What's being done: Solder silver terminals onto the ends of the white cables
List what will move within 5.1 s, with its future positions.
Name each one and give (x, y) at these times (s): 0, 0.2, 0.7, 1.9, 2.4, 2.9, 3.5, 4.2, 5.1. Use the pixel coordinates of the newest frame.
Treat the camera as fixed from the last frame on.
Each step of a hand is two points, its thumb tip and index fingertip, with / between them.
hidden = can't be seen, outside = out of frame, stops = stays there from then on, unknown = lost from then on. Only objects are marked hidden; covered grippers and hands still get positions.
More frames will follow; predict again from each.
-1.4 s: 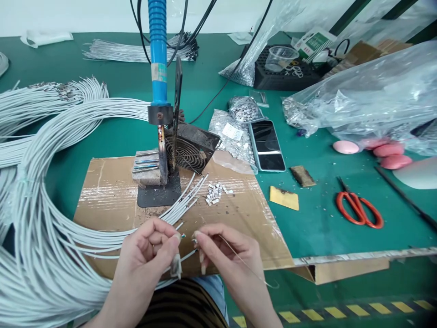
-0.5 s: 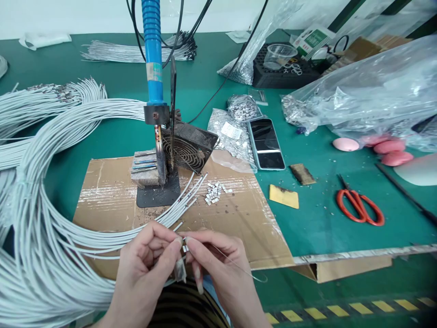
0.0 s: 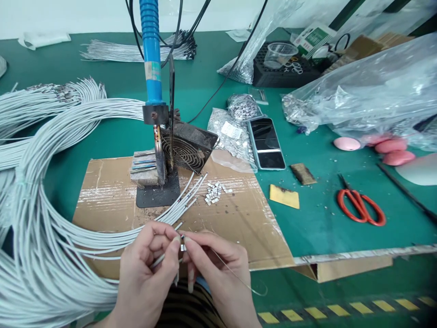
thin solder wire: (231, 272) (233, 267) (243, 262) (237, 255) (225, 247) (214, 239) (208, 236) (208, 232) (204, 224)
white cable: (161, 258) (162, 256) (162, 250) (165, 241) (164, 231) (157, 217) (152, 213) (152, 211) (148, 205)
small silver terminal: (183, 245) (185, 246) (194, 238) (186, 232) (187, 222) (178, 204) (170, 200) (169, 198) (166, 193)
left hand: (191, 236)/(178, 244) (190, 237)/(177, 244) (180, 235)/(177, 245) (187, 235)/(178, 243) (178, 224)/(173, 230) (168, 208)/(168, 216) (163, 203)/(163, 211) (164, 200)/(163, 210) (162, 198)/(159, 200)
right hand: (183, 241)/(176, 236) (186, 239)/(175, 235) (194, 234)/(192, 235) (188, 228)/(184, 223) (215, 219)/(197, 203) (196, 210)/(196, 225) (184, 208)/(188, 222) (182, 207)/(186, 217) (179, 200)/(183, 210)

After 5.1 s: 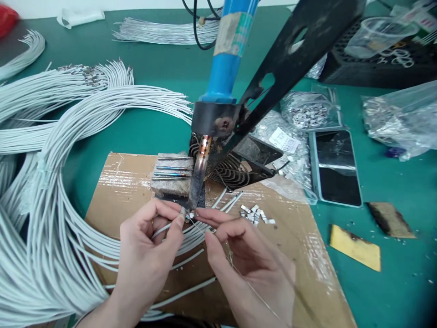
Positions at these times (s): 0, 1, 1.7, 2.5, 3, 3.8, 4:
left hand: (185, 219)/(182, 224) (186, 212)/(183, 219) (182, 208)/(182, 216) (186, 212)/(181, 219) (185, 213)/(182, 218) (183, 210)/(180, 218) (184, 214)/(180, 221)
right hand: (208, 230)/(213, 247) (209, 224)/(215, 243) (207, 225)/(212, 242) (206, 222)/(211, 240) stops

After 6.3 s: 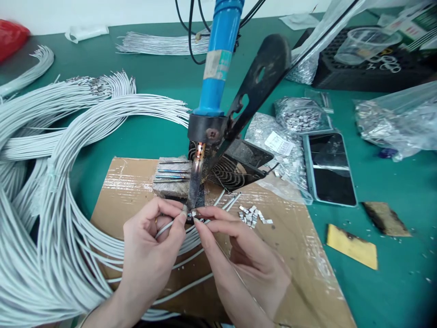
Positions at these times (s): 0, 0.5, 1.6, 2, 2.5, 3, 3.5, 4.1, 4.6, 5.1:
thin solder wire: (239, 275) (236, 277) (248, 290) (254, 298) (259, 297) (326, 306) (276, 316) (273, 314) (273, 314) (344, 321)
white cable: (169, 226) (169, 226) (191, 269) (203, 291) (205, 289) (207, 292) (223, 309) outside outside (222, 314)
small silver terminal: (193, 213) (191, 214) (200, 241) (204, 248) (207, 253) (221, 267) (222, 274) (218, 288) (218, 286) (224, 263)
left hand: (184, 213)/(185, 220) (183, 214)/(182, 222) (199, 247)/(192, 251) (209, 262)/(195, 261) (197, 271)/(200, 279) (196, 294)/(196, 285) (187, 294)/(185, 313) (190, 321)/outside (192, 312)/outside (171, 265)/(172, 265)
right hand: (202, 224)/(200, 233) (198, 226)/(198, 234) (208, 232)/(204, 254) (211, 236)/(211, 264) (220, 242)/(217, 262) (333, 263)/(262, 252) (233, 265)/(230, 301) (233, 278)/(232, 319) (231, 278)/(231, 318) (343, 274)/(278, 282)

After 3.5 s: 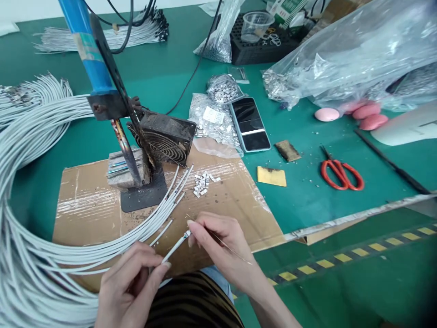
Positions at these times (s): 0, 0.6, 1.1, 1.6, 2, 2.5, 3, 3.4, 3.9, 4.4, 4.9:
thin solder wire: (222, 242) (212, 239) (213, 239) (260, 225) (208, 252) (205, 254) (212, 244) (206, 255) (207, 258) (213, 258) (212, 266)
white cable: (172, 251) (176, 270) (176, 269) (169, 248) stops
small silver terminal: (188, 234) (184, 244) (184, 243) (188, 225) stops
white cable: (158, 238) (158, 238) (158, 238) (156, 240) (151, 259) (148, 269) (153, 262) (150, 263) (150, 269) (149, 271) (144, 268)
left hand: (162, 262)/(162, 277) (167, 281)/(169, 291) (169, 274)/(170, 288) (147, 247)/(148, 247) (151, 258)/(152, 255) (164, 257)/(160, 269) (157, 249)/(162, 265) (159, 253)/(164, 265) (158, 255)/(165, 271) (162, 258)/(162, 271) (159, 250)/(162, 273)
right hand: (188, 221)/(194, 249) (178, 226)/(191, 259) (178, 227)/(191, 259) (254, 195)/(226, 220) (161, 258)/(161, 247) (162, 253)/(157, 258) (177, 232)/(169, 237) (166, 247)/(157, 248) (167, 254)/(160, 256) (170, 262)/(167, 265) (169, 251)/(165, 269)

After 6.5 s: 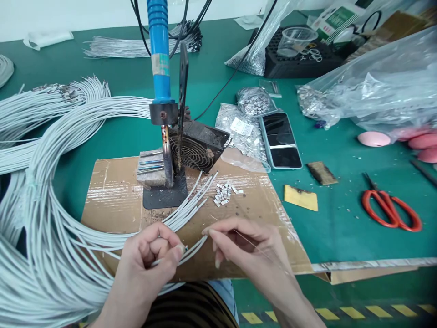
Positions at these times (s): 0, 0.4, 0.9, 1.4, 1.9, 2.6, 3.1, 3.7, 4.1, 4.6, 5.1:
thin solder wire: (249, 242) (222, 277) (286, 221) (290, 247) (305, 235) (260, 249) (238, 269) (221, 287) (238, 257) (237, 255) (234, 260)
white cable: (164, 260) (164, 261) (160, 246) (157, 248) (155, 253) (156, 251) (161, 253) (165, 254) (158, 250) stops
small silver terminal: hidden hidden (233, 189) (238, 197) (245, 206) (216, 222) (182, 240) (183, 241) (193, 234) (194, 235) (188, 239)
left hand: (192, 244)/(178, 255) (197, 244)/(178, 255) (183, 233)/(172, 240) (182, 233)/(171, 243) (180, 239)/(169, 244) (180, 238)/(169, 243) (180, 240)/(174, 253) (183, 234)/(181, 257) (184, 223)/(170, 240) (182, 232)/(170, 244) (180, 233)/(170, 243)
right hand: (204, 230)/(204, 241) (186, 239)/(191, 265) (239, 191)/(240, 191) (241, 209)/(240, 212) (255, 196)/(256, 203) (216, 216)/(213, 219) (181, 243)/(175, 246) (183, 244)/(177, 247) (194, 228)/(191, 231) (193, 230)/(194, 235) (189, 236)/(185, 239)

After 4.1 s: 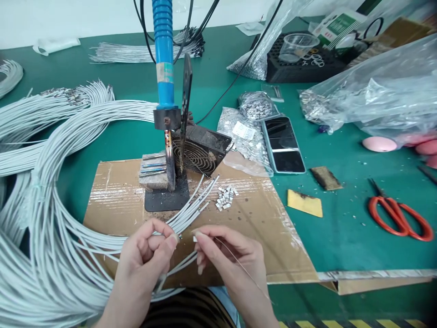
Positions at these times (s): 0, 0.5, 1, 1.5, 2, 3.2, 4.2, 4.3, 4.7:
thin solder wire: (240, 263) (240, 261) (236, 266) (234, 267) (234, 267) (227, 283) (235, 263) (234, 261) (232, 259)
small silver terminal: (195, 239) (196, 239) (190, 243) (186, 246) (185, 245) (184, 241) (185, 239) stops
left hand: (186, 227)/(171, 243) (184, 236)/(171, 248) (182, 237)/(172, 247) (184, 238)/(171, 250) (186, 236)/(173, 249) (189, 234)/(174, 248) (187, 243)/(178, 244) (187, 242)/(178, 244) (188, 238)/(179, 242)
right hand: (196, 233)/(192, 235) (195, 234)/(196, 239) (191, 241)/(187, 243) (186, 244)/(182, 244) (187, 242)/(183, 245) (192, 248)/(180, 240) (187, 234)/(183, 231) stops

